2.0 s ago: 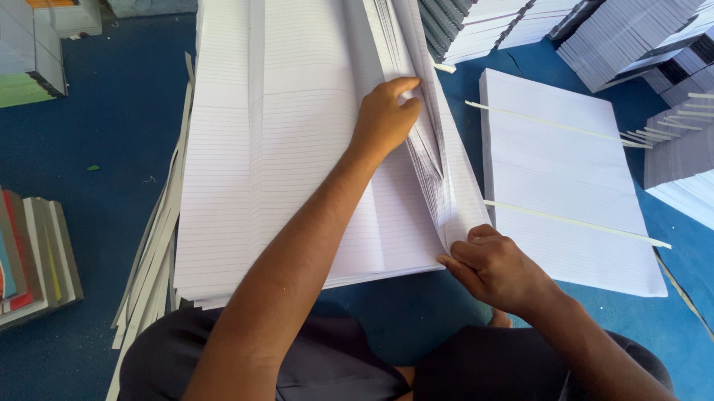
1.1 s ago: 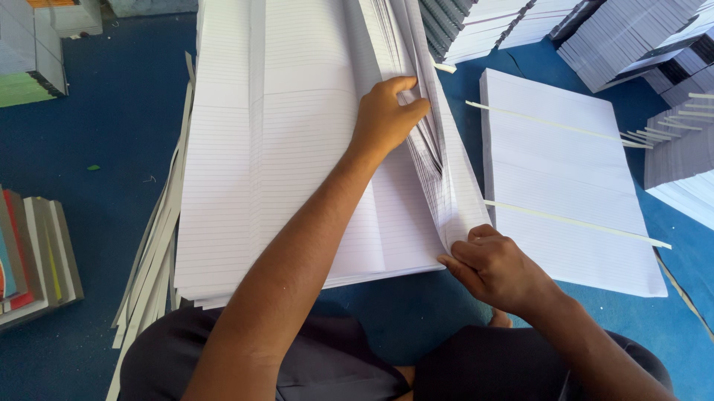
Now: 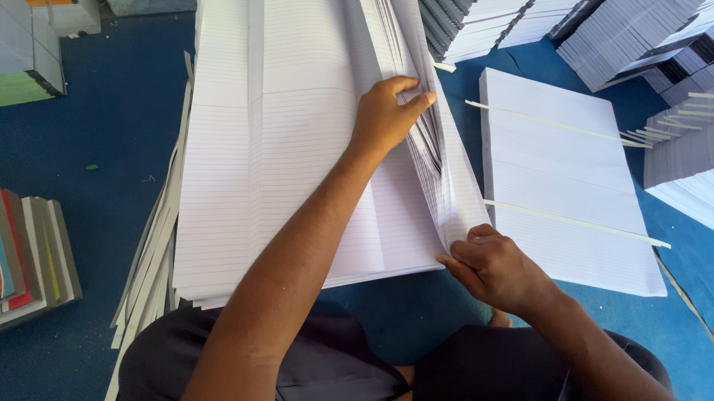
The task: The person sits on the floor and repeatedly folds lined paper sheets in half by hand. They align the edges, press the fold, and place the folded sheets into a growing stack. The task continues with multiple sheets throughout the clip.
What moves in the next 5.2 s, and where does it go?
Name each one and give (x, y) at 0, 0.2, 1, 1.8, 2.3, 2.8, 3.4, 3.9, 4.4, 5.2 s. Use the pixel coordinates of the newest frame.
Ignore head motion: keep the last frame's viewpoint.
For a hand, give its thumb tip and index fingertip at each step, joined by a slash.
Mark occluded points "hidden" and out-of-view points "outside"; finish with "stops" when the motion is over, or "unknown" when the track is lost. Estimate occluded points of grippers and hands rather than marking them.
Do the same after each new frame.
left hand: (433, 95)/(415, 81) (432, 96)/(415, 82) (419, 105)/(408, 74) (434, 97)/(415, 81) (430, 98)/(420, 79) (414, 100)/(417, 84) (432, 100)/(414, 83) (429, 100)/(416, 82) (426, 100)/(417, 76) (436, 98)/(420, 85)

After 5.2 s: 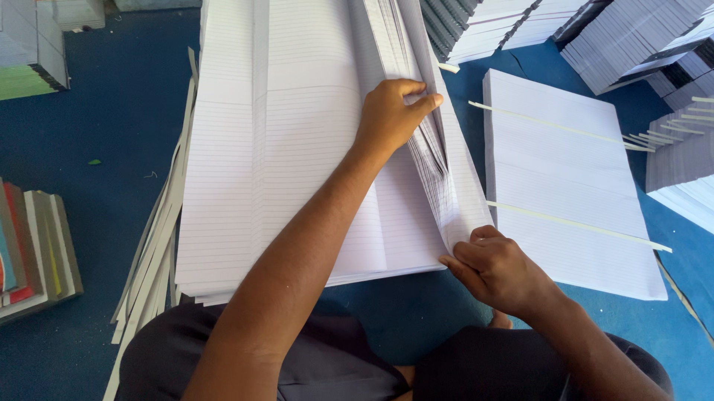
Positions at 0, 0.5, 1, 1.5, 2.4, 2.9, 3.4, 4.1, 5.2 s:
left hand: (440, 99)/(424, 86) (437, 99)/(423, 85) (436, 100)/(423, 85) (430, 100)/(424, 87) (433, 96)/(424, 112) (431, 98)/(422, 110) (426, 87)/(424, 77) (428, 97)/(424, 98) (419, 86)/(417, 95)
right hand: (441, 266)/(466, 277) (442, 267)/(466, 277) (443, 267)/(468, 279) (443, 267)/(469, 280) (442, 267)/(463, 278) (441, 267)/(464, 278) (441, 266)/(466, 277) (443, 266)/(468, 279) (464, 285)/(503, 235)

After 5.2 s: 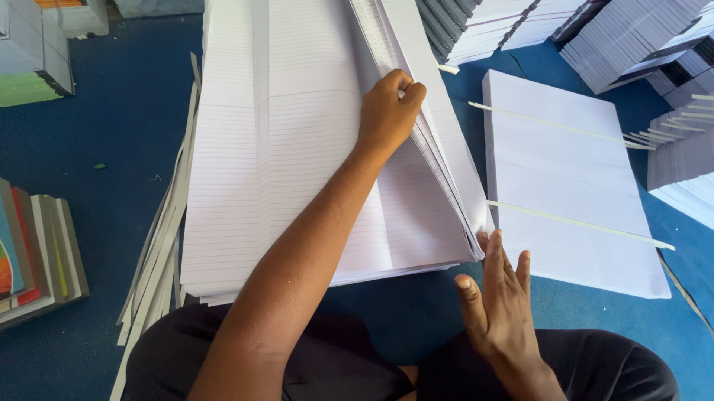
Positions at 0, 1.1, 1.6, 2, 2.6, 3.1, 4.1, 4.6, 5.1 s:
bunch of lined paper sheets: (427, 117) (430, 118) (407, 116) (355, 116) (331, 123) (324, 123) (313, 101) stops
left hand: (418, 89)/(416, 98) (413, 82)/(413, 95) (399, 63)/(394, 83) (344, 59)/(340, 76) (315, 81)/(293, 55) (296, 94)/(281, 55) (444, 104)/(444, 112) (442, 129)/(438, 129) (443, 125)/(436, 126)
right hand: (465, 284)/(503, 235) (486, 204)/(482, 224) (457, 215)/(448, 219) (394, 223)/(398, 227) (318, 243)/(331, 219) (318, 239)/(339, 176) (303, 245)/(317, 195) (375, 225)/(369, 214) (453, 208)/(482, 195)

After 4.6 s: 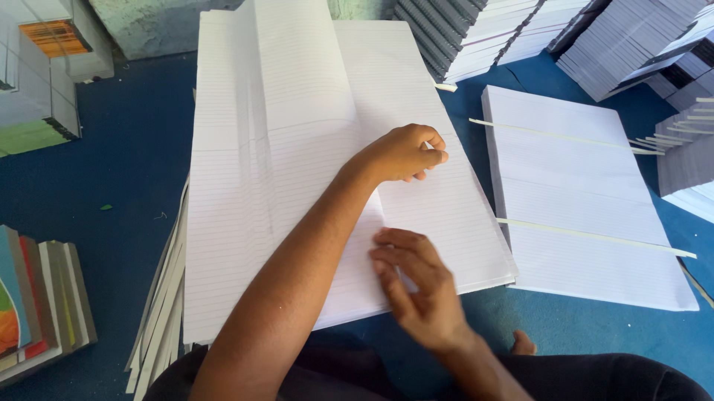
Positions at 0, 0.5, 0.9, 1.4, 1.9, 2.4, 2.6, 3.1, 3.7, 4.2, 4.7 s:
right hand: (383, 269)/(376, 256) (462, 239)/(492, 222) (458, 239)/(499, 228) (470, 246)/(496, 241) (469, 247)/(495, 236) (469, 251)/(498, 228) (469, 253)/(500, 237) (475, 250)/(518, 224) (482, 262)/(511, 258) (480, 264)/(506, 266) (497, 255)/(507, 251)

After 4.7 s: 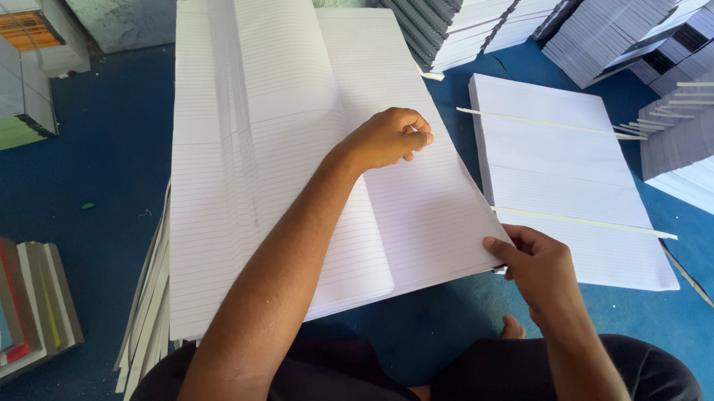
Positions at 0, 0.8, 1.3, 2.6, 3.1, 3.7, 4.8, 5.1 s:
bunch of lined paper sheets: (406, 166) (405, 166) (406, 167) (408, 157) (412, 156) (409, 157) (413, 150) (412, 149)
left hand: (432, 139)/(425, 138) (431, 141)/(425, 139) (429, 140)/(423, 140) (402, 121)/(403, 108) (394, 125)/(389, 101) (403, 121)/(396, 102) (397, 115)/(388, 100) (407, 105)/(392, 103)
right hand: (487, 241)/(497, 237) (462, 246)/(492, 251) (478, 241)/(485, 262) (447, 270)/(466, 286) (464, 285)/(477, 289) (495, 254)/(504, 286) (464, 286)/(482, 293) (463, 286)/(481, 294)

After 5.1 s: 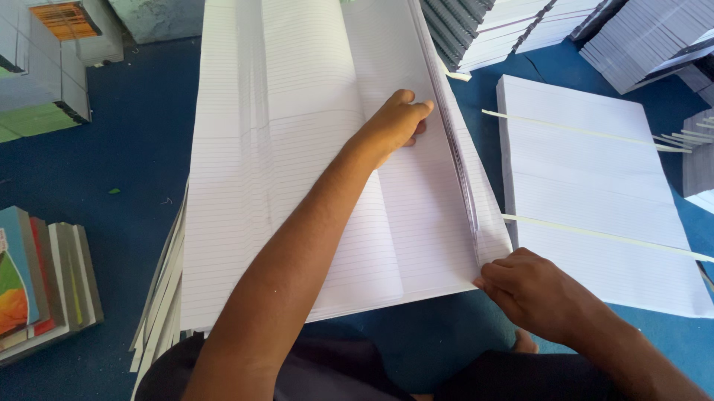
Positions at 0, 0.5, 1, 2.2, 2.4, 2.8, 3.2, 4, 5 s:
left hand: (430, 104)/(415, 101) (445, 117)/(410, 100) (428, 124)/(397, 46) (442, 114)/(418, 97) (441, 114)/(419, 96) (434, 113)/(424, 116) (428, 112)/(414, 128) (433, 109)/(424, 126) (424, 113)/(423, 92)

